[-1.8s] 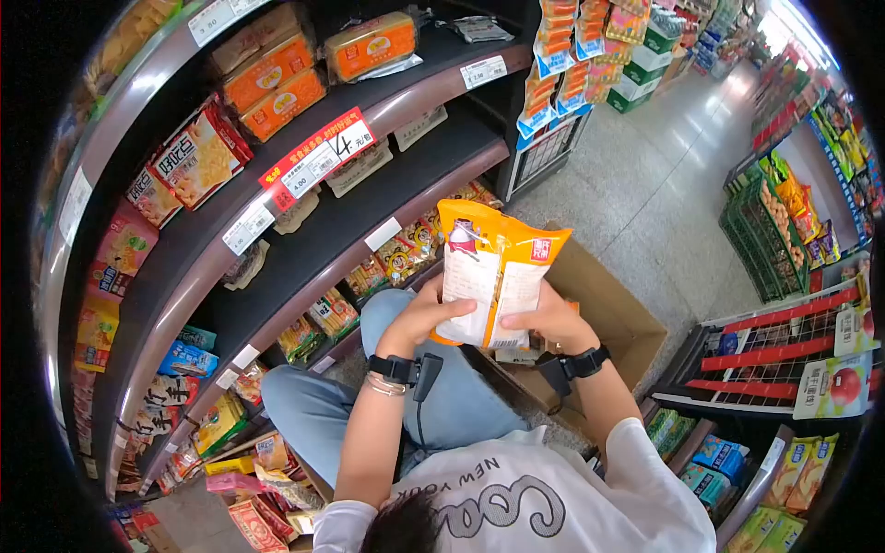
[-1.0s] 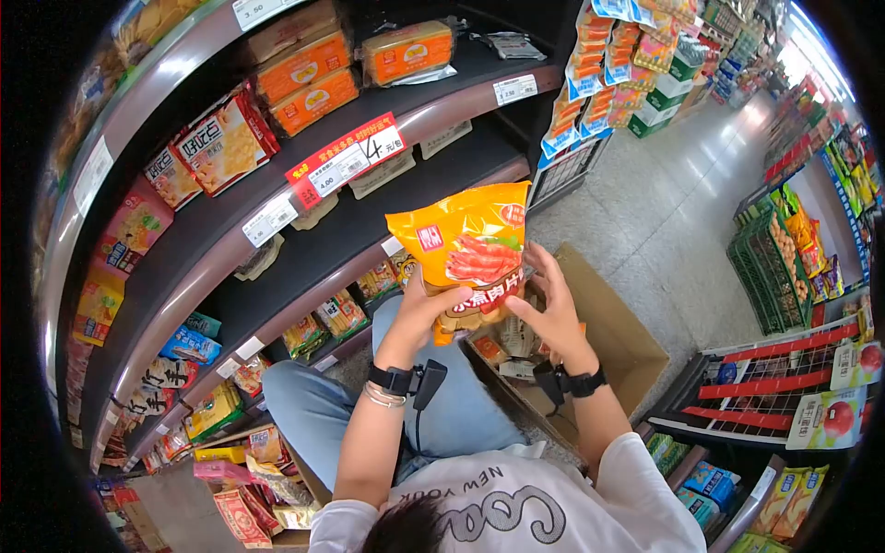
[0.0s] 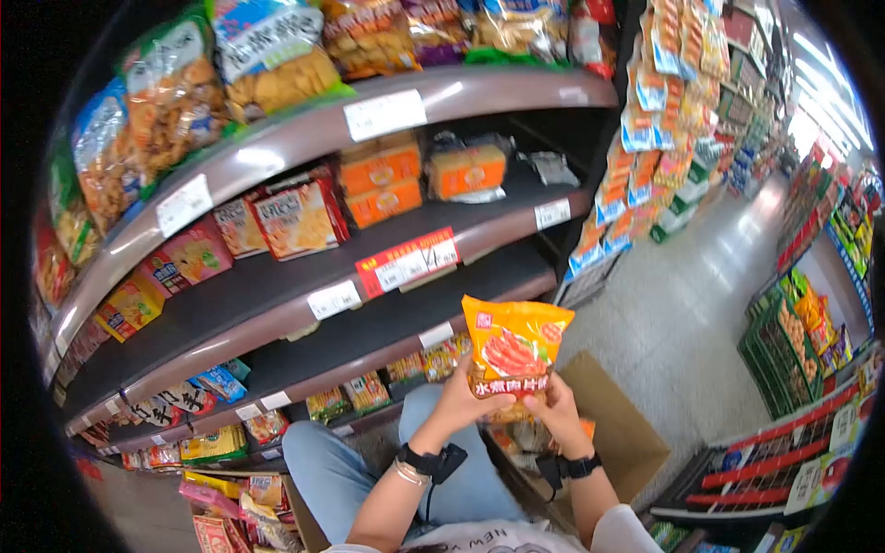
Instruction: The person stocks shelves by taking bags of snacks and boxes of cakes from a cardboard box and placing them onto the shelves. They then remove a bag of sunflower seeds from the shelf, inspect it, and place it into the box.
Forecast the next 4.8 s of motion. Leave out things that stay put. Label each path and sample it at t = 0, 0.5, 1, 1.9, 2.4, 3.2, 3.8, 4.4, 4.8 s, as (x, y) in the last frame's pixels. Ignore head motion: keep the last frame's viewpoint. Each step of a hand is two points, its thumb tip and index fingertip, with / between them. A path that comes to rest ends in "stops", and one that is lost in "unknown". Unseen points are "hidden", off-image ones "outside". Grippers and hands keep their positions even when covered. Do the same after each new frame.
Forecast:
orange snack bag: (513, 355) (516, 302) outside outside outside hidden hidden hidden hidden
left hand: (512, 396)/(490, 351) (514, 354)/(469, 301) (458, 63)/outside (387, 60)/outside (413, 55)/outside (574, 345)/(570, 360) (532, 411)/(534, 416) stops
right hand: (524, 399)/(528, 371) (527, 362)/(537, 315) (488, 26)/(502, 6) (434, 13)/(435, 13) (451, 19)/(481, 8) (612, 345)/(607, 340) (556, 418)/(550, 422) (530, 423)/(529, 429) (540, 426)/(551, 431)

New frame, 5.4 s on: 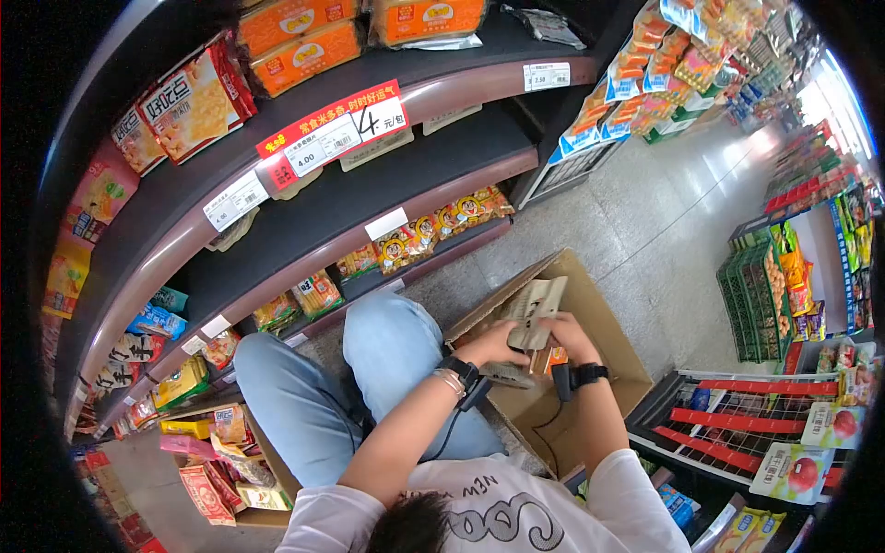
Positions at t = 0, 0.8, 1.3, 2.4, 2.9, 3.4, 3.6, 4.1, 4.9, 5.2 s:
cream sunflower seed bag: (535, 312) (571, 293) (543, 276) (497, 273) (511, 276) (544, 237) (501, 254) (451, 264) (502, 280) (499, 283)
left hand: (526, 366)/(519, 322) (543, 340)/(527, 294) (523, 315)/(519, 288) (473, 326)/(469, 286) (476, 328)/(465, 280) (545, 330)/(475, 251) (560, 338)/(497, 268) (467, 297)/(456, 279) (481, 310)/(480, 290) (495, 325)/(462, 275)
right hand: (542, 322)/(538, 326) (585, 275)/(579, 288) (612, 287)/(610, 272) (531, 334)/(532, 299) (525, 341)/(526, 301) (534, 302)/(556, 283) (519, 320)/(530, 296) (469, 351)/(475, 315) (544, 339)/(534, 304) (532, 341)/(534, 310)

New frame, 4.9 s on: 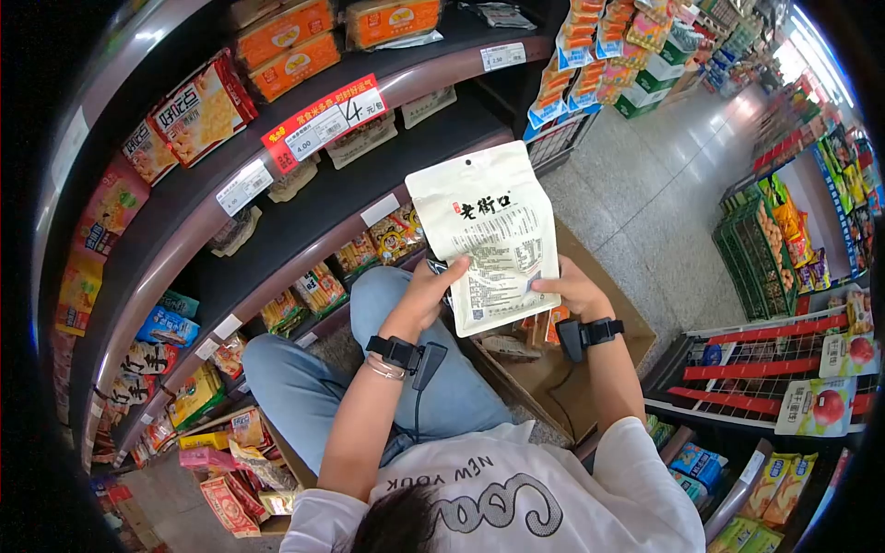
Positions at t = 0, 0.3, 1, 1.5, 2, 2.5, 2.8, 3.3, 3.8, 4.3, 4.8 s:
cream sunflower seed bag: (487, 238) (484, 240) (450, 228) (469, 203) (433, 202) (462, 220) (484, 245) (412, 191) (373, 184) (345, 189) (346, 186)
left hand: (469, 260)/(468, 247) (483, 272)/(449, 234) (418, 255)/(399, 226) (436, 233)/(407, 202) (457, 242)/(439, 227) (445, 252)/(439, 229) (459, 269)/(454, 241) (410, 237)/(367, 196) (368, 213)/(338, 197) (331, 192)/(319, 181) (333, 194)/(315, 189)
right hand: (532, 283)/(521, 258) (522, 288)/(522, 263) (485, 290)/(480, 245) (478, 252)/(490, 226) (444, 289)/(452, 246) (500, 265)/(500, 213) (508, 284)/(500, 234) (436, 230)/(439, 201) (396, 204)/(406, 169) (355, 168)/(360, 142) (364, 169)/(376, 140)

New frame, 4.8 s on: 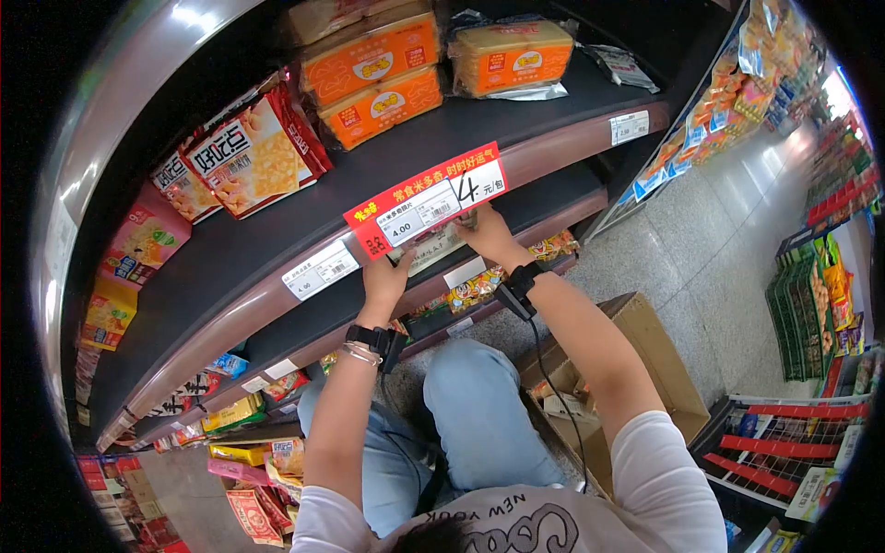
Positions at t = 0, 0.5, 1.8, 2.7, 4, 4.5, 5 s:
orange wrapped cake pack: hidden hidden (620, 377) (619, 372) (613, 375) (629, 360) (604, 365)
left hand: (416, 255)/(393, 243) (430, 262)/(375, 251) (613, 378)/(606, 366) (599, 363)/(595, 340) (582, 351)/(593, 339) (594, 364)/(589, 338) (593, 371)/(594, 347)
right hand: (452, 228)/(467, 193) (509, 247)/(515, 231) (614, 383)/(620, 374) (652, 378)/(656, 353) (653, 372)/(636, 366) (638, 374)/(651, 360) (620, 378)/(630, 365)

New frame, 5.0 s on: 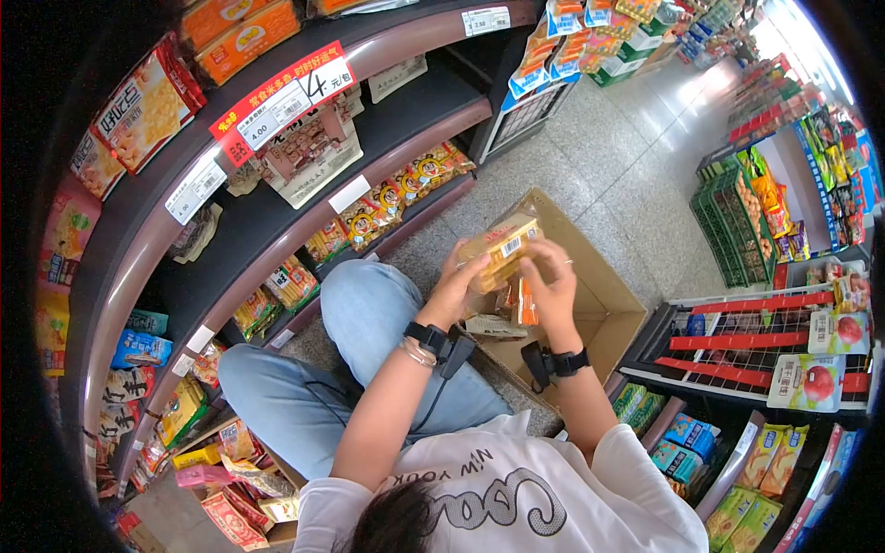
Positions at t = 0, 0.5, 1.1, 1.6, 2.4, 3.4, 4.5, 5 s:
orange wrapped cake pack: (499, 250) (514, 255) (472, 261) (361, 224) (254, 76) (254, 55) stops
left hand: (487, 256)/(488, 237) (483, 251)/(497, 245) (432, 250)/(469, 244) (360, 255)/(296, 219) (207, 141)/(171, 119) (206, 104)/(164, 103) (496, 272)/(498, 272) (508, 275)/(502, 273)
right hand: (521, 262)/(529, 246) (549, 252)/(550, 241) (487, 267)/(500, 225) (421, 319)/(411, 229) (291, 54)/(313, 8) (312, 38)/(337, 2) (515, 301)/(545, 296) (516, 305)/(526, 295)

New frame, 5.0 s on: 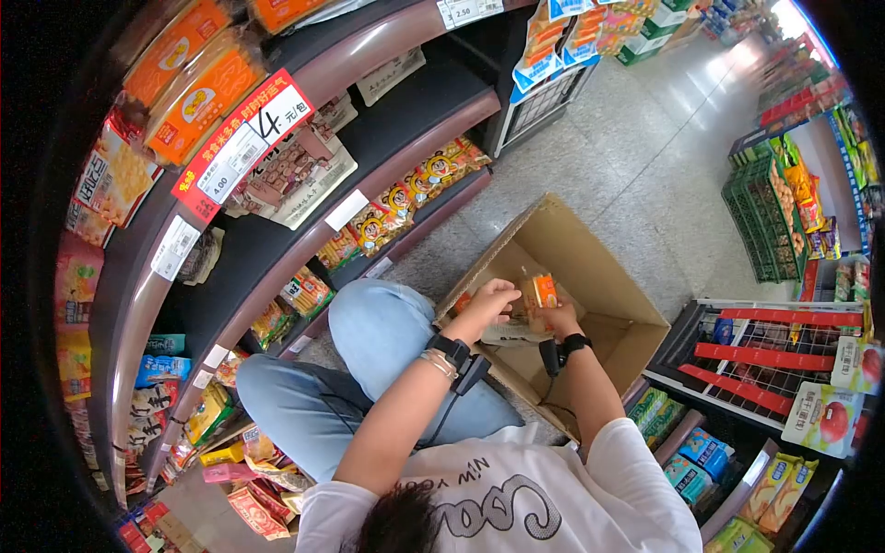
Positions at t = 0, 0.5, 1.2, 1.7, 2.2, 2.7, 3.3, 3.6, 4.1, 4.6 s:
orange wrapped cake pack: (541, 294) (519, 295) (463, 275) (453, 284) (441, 286) (446, 289) (459, 288) (454, 275) (407, 245) (332, 130)
left hand: (518, 293)/(514, 288) (520, 300)/(513, 261) (413, 269)/(405, 245) (399, 273)/(398, 251) (375, 273)/(381, 247) (384, 289)/(391, 257) (404, 290)/(416, 279) (397, 278)/(383, 250) (403, 299)/(369, 243) (299, 197)/(263, 136)
right hand: (534, 312)/(545, 300) (520, 317)/(535, 300) (505, 294)/(516, 269) (501, 293)/(504, 281) (497, 323)/(496, 277) (487, 307)/(499, 261) (488, 298)/(485, 275) (461, 323)/(486, 284) (434, 317)/(444, 273) (384, 133)/(420, 56)

